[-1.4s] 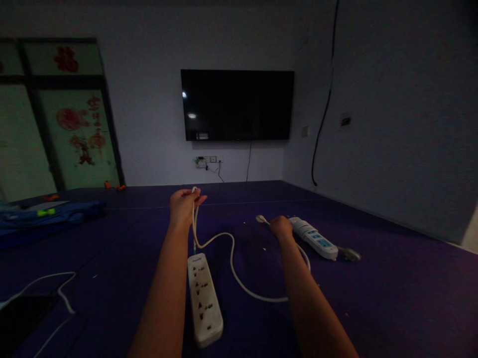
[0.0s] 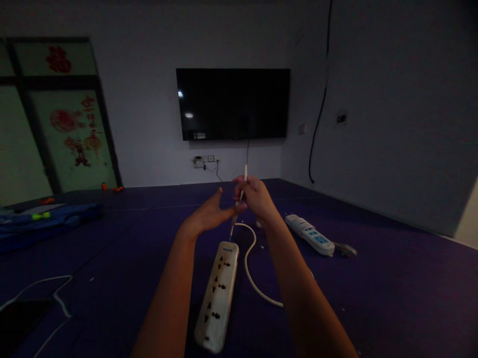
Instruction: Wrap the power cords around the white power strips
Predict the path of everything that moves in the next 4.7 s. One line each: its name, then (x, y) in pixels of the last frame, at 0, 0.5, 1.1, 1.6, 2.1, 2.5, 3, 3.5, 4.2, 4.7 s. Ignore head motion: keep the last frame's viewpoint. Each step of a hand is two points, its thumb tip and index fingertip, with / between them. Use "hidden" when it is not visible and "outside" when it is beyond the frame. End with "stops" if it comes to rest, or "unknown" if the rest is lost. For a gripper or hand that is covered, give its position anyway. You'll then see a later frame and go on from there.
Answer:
white Philips power strip with cord: (218, 293) (241, 278) (170, 189) (187, 187) (193, 191) (200, 196) (211, 189) (223, 187) (186, 185) (177, 193)
left hand: (242, 209)/(230, 201) (264, 271)/(252, 258) (186, 183)/(165, 170) (205, 194)/(193, 171) (207, 180)/(189, 174) (199, 170)/(213, 180) (209, 179)/(220, 174) (236, 193)/(218, 171) (199, 195)/(180, 170) (184, 203)/(179, 179)
right hand: (236, 177)/(233, 183) (256, 169)/(250, 175) (260, 197)/(255, 203) (241, 198)/(243, 178) (246, 182)/(241, 175) (237, 188)/(232, 183) (240, 191)/(235, 189) (237, 191)/(232, 191) (227, 208)/(221, 203) (250, 183)/(245, 187)

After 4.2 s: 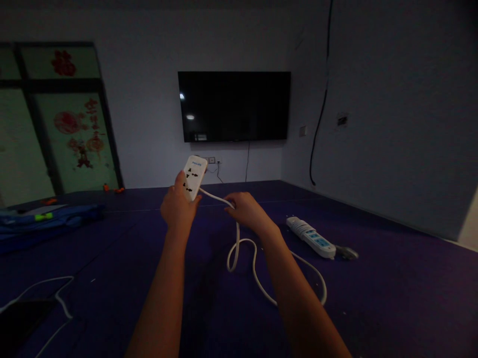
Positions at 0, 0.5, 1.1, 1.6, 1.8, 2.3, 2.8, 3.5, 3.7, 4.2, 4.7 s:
white Philips power strip with cord: (187, 187) (178, 195) (182, 190) (211, 207) (221, 220) (230, 206) (224, 187) (183, 182) (185, 184) (203, 194) (208, 208)
left hand: (200, 196)/(181, 172) (185, 205)/(180, 181) (191, 202)/(181, 177) (205, 223)/(220, 194) (214, 235)/(233, 206) (224, 230)/(234, 183) (228, 213)/(218, 168) (196, 192)/(167, 163) (196, 195)/(172, 167) (202, 209)/(203, 179) (205, 213)/(223, 193)
right hand: (228, 210)/(222, 205) (251, 185)/(245, 189) (247, 191)/(244, 203) (256, 175)/(250, 178) (259, 175)/(254, 179) (246, 186)/(244, 191) unknown

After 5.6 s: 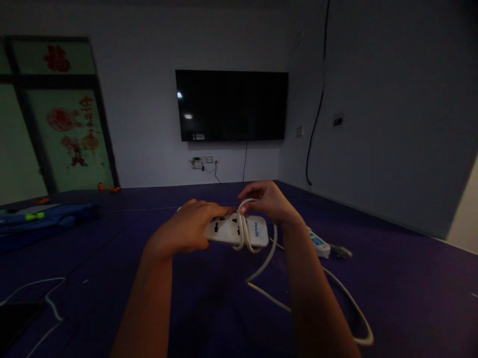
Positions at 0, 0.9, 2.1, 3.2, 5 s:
white Philips power strip with cord: (224, 227) (228, 207) (192, 184) (218, 207) (222, 187)
left hand: (209, 238)/(238, 215) (223, 228)/(235, 189) (201, 196)/(181, 170) (206, 218)/(227, 194) (223, 205)/(213, 172)
right hand: (238, 212)/(239, 201) (233, 190)/(232, 192) (214, 205)/(217, 214) (240, 184)/(236, 188) unknown

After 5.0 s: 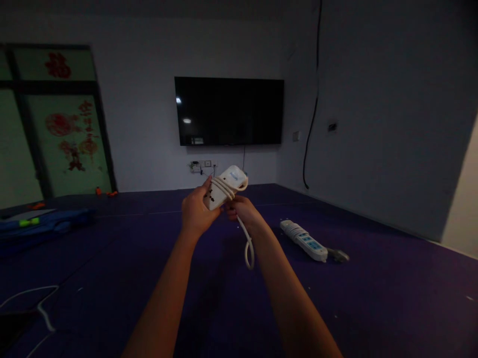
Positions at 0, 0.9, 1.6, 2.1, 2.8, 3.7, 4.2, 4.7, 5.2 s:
white Philips power strip with cord: (220, 192) (197, 199) (224, 227) (243, 231) (203, 182) (206, 203) (217, 224) (253, 256) (224, 196)
left hand: (221, 210)/(211, 177) (197, 212)/(194, 186) (209, 234)/(236, 204) (233, 245)/(254, 198) (212, 199)/(193, 173) (204, 217)/(211, 191) (207, 233)/(227, 208) (231, 264)/(269, 217) (224, 220)/(222, 178)

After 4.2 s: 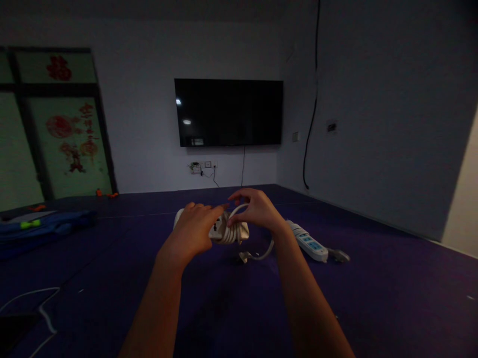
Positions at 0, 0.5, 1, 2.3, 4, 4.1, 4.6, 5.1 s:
white Philips power strip with cord: (217, 225) (252, 257) (224, 197) (202, 194) (230, 192) (226, 189) (211, 189) (221, 189)
left hand: (206, 234)/(226, 209) (231, 264)/(268, 217) (223, 221)/(221, 179) (206, 207)/(197, 180) (229, 215)/(220, 175) (229, 210)/(217, 179) (219, 199)/(202, 185) (228, 200)/(209, 180)
right hand: (228, 223)/(229, 203) (230, 218)/(223, 210) (230, 197)/(225, 207) (211, 214)/(218, 226) unknown

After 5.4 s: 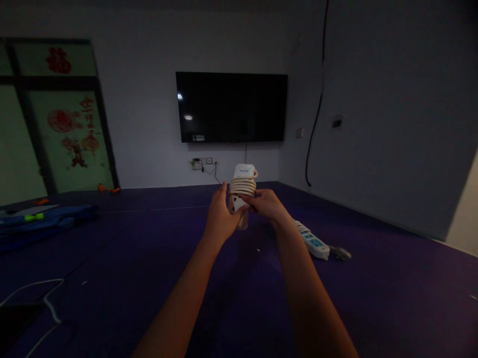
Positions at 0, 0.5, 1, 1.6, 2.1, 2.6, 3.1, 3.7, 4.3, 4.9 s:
white Philips power strip with cord: (241, 195) (278, 222) (316, 215) (337, 236) (329, 237) (325, 237) stops
left hand: (245, 206)/(226, 181) (230, 197)/(219, 183) (218, 187)/(206, 175) (230, 192)/(220, 180) (226, 191)/(217, 179) (227, 192)/(217, 180) (222, 185)/(215, 178) (223, 227)/(219, 215) (223, 260)/(219, 237) (239, 295)/(233, 248)
right hand: (239, 198)/(242, 200) (273, 221)/(284, 221) (319, 217)/(319, 215) (323, 230)/(322, 232) (323, 234)/(320, 226) (314, 231)/(317, 235) (316, 209)/(312, 215) (220, 267)/(224, 236) unknown

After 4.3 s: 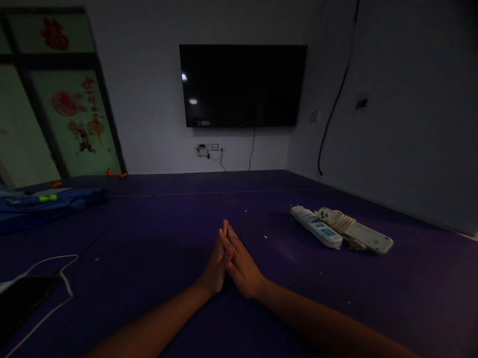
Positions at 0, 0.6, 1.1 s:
left hand: (231, 246)/(226, 223) (248, 280)/(241, 234) (248, 271)/(244, 239)

